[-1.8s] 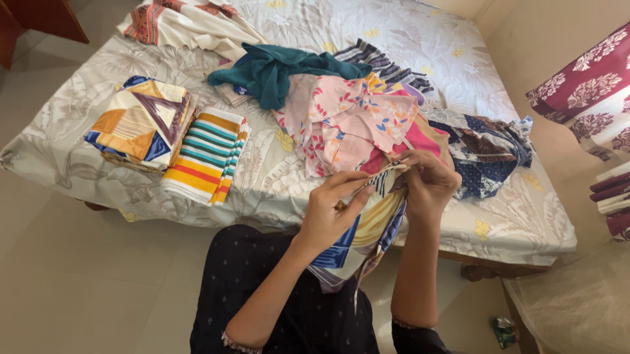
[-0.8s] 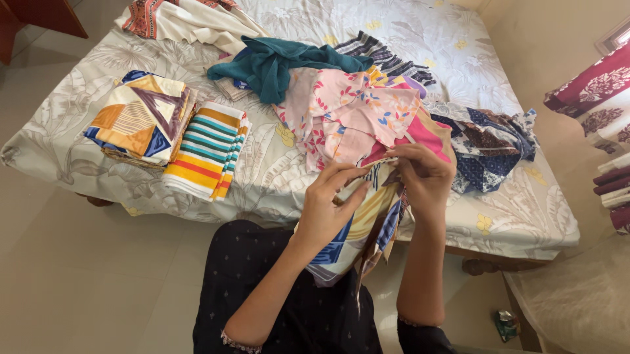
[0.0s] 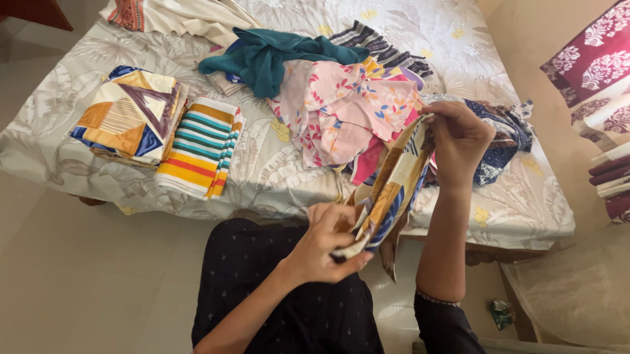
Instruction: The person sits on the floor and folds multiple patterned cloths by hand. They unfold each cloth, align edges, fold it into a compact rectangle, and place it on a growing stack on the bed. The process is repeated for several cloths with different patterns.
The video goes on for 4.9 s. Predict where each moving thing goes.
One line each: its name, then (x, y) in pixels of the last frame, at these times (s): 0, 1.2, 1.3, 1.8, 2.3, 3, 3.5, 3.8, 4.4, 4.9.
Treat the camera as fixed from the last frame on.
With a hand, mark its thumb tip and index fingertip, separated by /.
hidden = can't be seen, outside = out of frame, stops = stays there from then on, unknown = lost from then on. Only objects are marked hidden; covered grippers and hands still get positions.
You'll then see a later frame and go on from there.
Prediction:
geometric patterned cloth: (394, 192) (387, 184) (389, 179) (383, 182) (346, 177) (337, 166) (331, 172) (342, 197) (343, 208) (359, 195)
left hand: (369, 262)/(355, 251) (323, 224)/(334, 201) (312, 214)/(330, 189) (317, 210)/(314, 197) (271, 165)/(285, 165) (252, 126)/(262, 108) (300, 113)/(295, 103) (362, 129)/(360, 119) (371, 137)/(354, 111) (368, 151)/(368, 146)
right hand: (432, 115)/(429, 108) (455, 95)/(455, 90) (469, 95)/(470, 92) (466, 102)/(466, 99) (450, 118)/(453, 111) (447, 127)/(452, 120) (443, 122)/(446, 115) (403, 122)/(405, 106) (372, 130)/(369, 127) (405, 106)/(404, 103)

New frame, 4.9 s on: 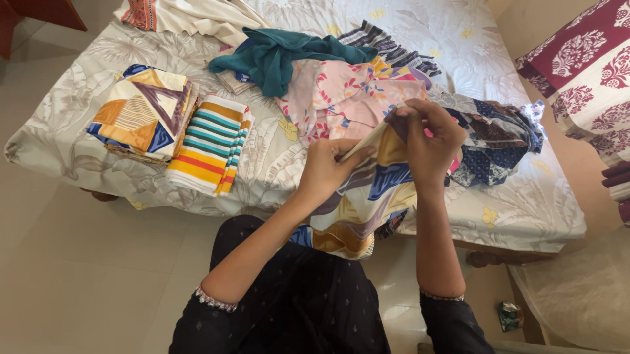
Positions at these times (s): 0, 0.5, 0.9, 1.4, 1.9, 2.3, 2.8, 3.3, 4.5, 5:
geometric patterned cloth: (362, 195) (371, 183) (384, 175) (390, 180) (332, 197) (341, 180) (341, 185) (349, 203) (373, 182) (349, 157)
left hand: (372, 151)/(372, 146) (340, 183)/(340, 180) (313, 199)/(311, 196) (266, 173)/(274, 166) (243, 138)/(242, 139) (242, 127)/(245, 125) (263, 135)/(264, 137) (371, 146)/(371, 133) (309, 179)/(304, 172) (271, 98)/(267, 91)
right hand: (409, 106)/(407, 103) (438, 93)/(434, 90) (483, 79)/(478, 79) (543, 120)/(537, 121) (462, 160)/(452, 159) (475, 168)/(466, 168) (457, 171)/(449, 173) (414, 151)/(414, 138) (451, 117)/(458, 111) (469, 123)/(472, 122)

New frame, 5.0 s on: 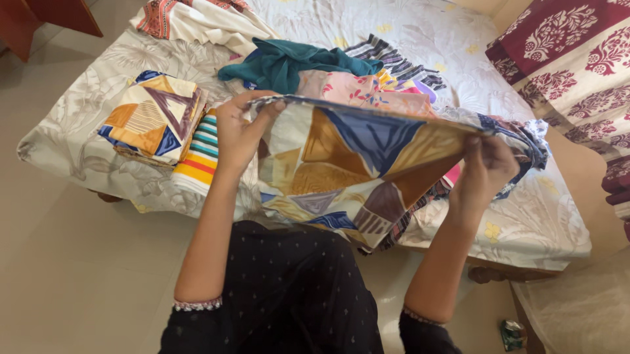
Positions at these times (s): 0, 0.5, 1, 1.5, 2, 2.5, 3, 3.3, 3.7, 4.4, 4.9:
geometric patterned cloth: (354, 165) (335, 193) (333, 195) (334, 195) (335, 200) (337, 200) (339, 199) (339, 200) (344, 200) (335, 193) (336, 200)
left hand: (281, 106)/(277, 99) (273, 142)/(274, 143) (287, 142)/(289, 161) (292, 151)/(292, 149) (269, 149)/(269, 139) (270, 158)/(277, 147) (283, 151)/(276, 147) (284, 150)/(275, 145) (284, 153)/(279, 144) (316, 132)/(305, 122) (347, 142)/(346, 129)
right hand: (474, 136)/(477, 135) (433, 168)/(433, 164) (395, 161)/(399, 158) (405, 169)/(407, 171) (427, 173)/(429, 167) (438, 182)/(442, 178) (443, 179)/(448, 172) (451, 183)/(456, 178) (456, 185)/(465, 186) (398, 157)/(397, 146) (372, 163)/(362, 149)

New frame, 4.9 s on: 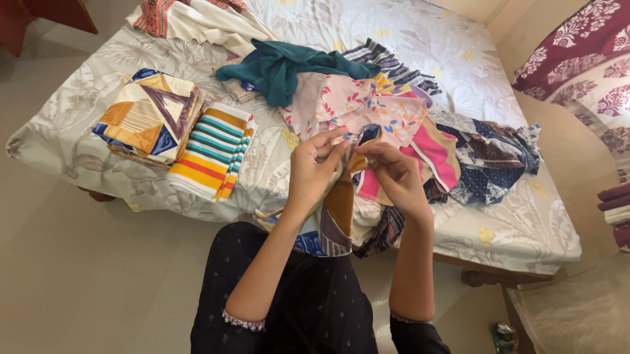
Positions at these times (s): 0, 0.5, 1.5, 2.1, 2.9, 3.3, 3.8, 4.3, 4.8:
geometric patterned cloth: (335, 202) (340, 216) (337, 204) (355, 189) (352, 199) (364, 186) (368, 174) (366, 168) (370, 143)
left hand: (347, 145)/(346, 131) (360, 141)/(360, 114) (360, 151)/(355, 110) (351, 138)/(350, 125) (354, 197)/(349, 182) (326, 228)/(325, 216) (307, 235)/(307, 225) (324, 201)/(306, 163) (332, 190)/(325, 171)
right hand: (371, 166)/(361, 152) (369, 154)/(373, 145) (366, 152)/(384, 137) (365, 143)/(397, 135) (366, 153)/(366, 142) (385, 140)/(388, 132) (391, 118)/(398, 98) (408, 115)/(399, 95) (420, 120)/(410, 88)

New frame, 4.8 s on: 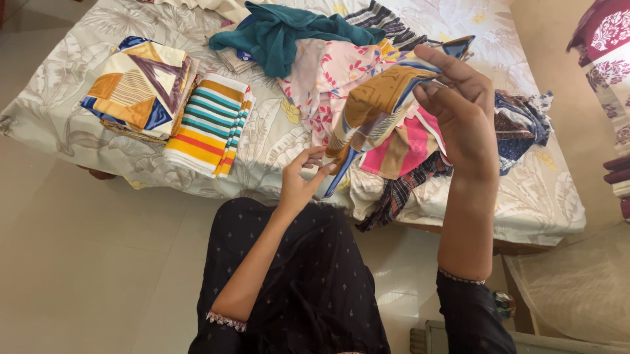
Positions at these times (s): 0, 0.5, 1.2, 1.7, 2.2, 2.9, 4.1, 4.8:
geometric patterned cloth: (374, 116) (354, 148) (378, 145) (376, 130) (381, 119) (380, 120) (379, 120) (377, 110)
left hand: (334, 167)/(325, 147) (303, 162)/(299, 151) (309, 202)/(308, 191) (305, 184)/(287, 174) (349, 198)/(333, 188) (327, 203)/(333, 190) (336, 213)/(338, 204) (351, 194)/(335, 183)
right hand: (432, 89)/(422, 52) (422, 96)/(418, 81) (411, 83)/(415, 81) (417, 56)/(421, 70) (420, 40)/(426, 66) (421, 39)/(429, 65) (421, 60)/(428, 20) (419, 58)/(413, 20)

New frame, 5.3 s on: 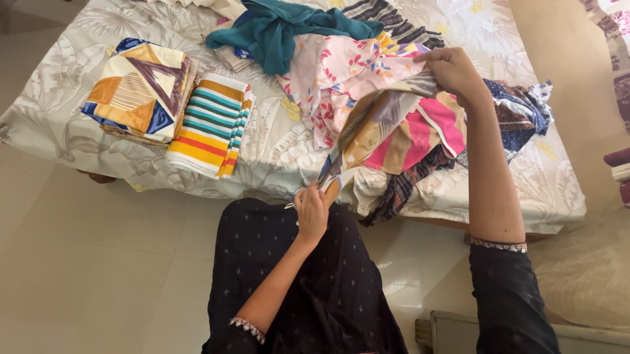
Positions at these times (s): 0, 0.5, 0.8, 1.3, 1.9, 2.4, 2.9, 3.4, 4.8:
geometric patterned cloth: (369, 123) (379, 122) (376, 130) (362, 130) (360, 166) (328, 178) (327, 192) (344, 201) (341, 188)
left hand: (322, 192)/(317, 183) (327, 209)/(328, 195) (337, 227)/(337, 216) (278, 195)/(311, 191) (257, 177)/(255, 164) (236, 168)/(226, 155) (239, 178)/(249, 162) (318, 190)/(319, 153) (352, 176)/(341, 151)
right hand: (431, 64)/(416, 60) (416, 76)/(400, 64) (398, 82)/(380, 66) (410, 75)/(385, 59) (456, 146)/(445, 124) (413, 192)/(416, 163) (408, 194)/(400, 181) (369, 200)/(372, 170) (344, 193)/(366, 147)

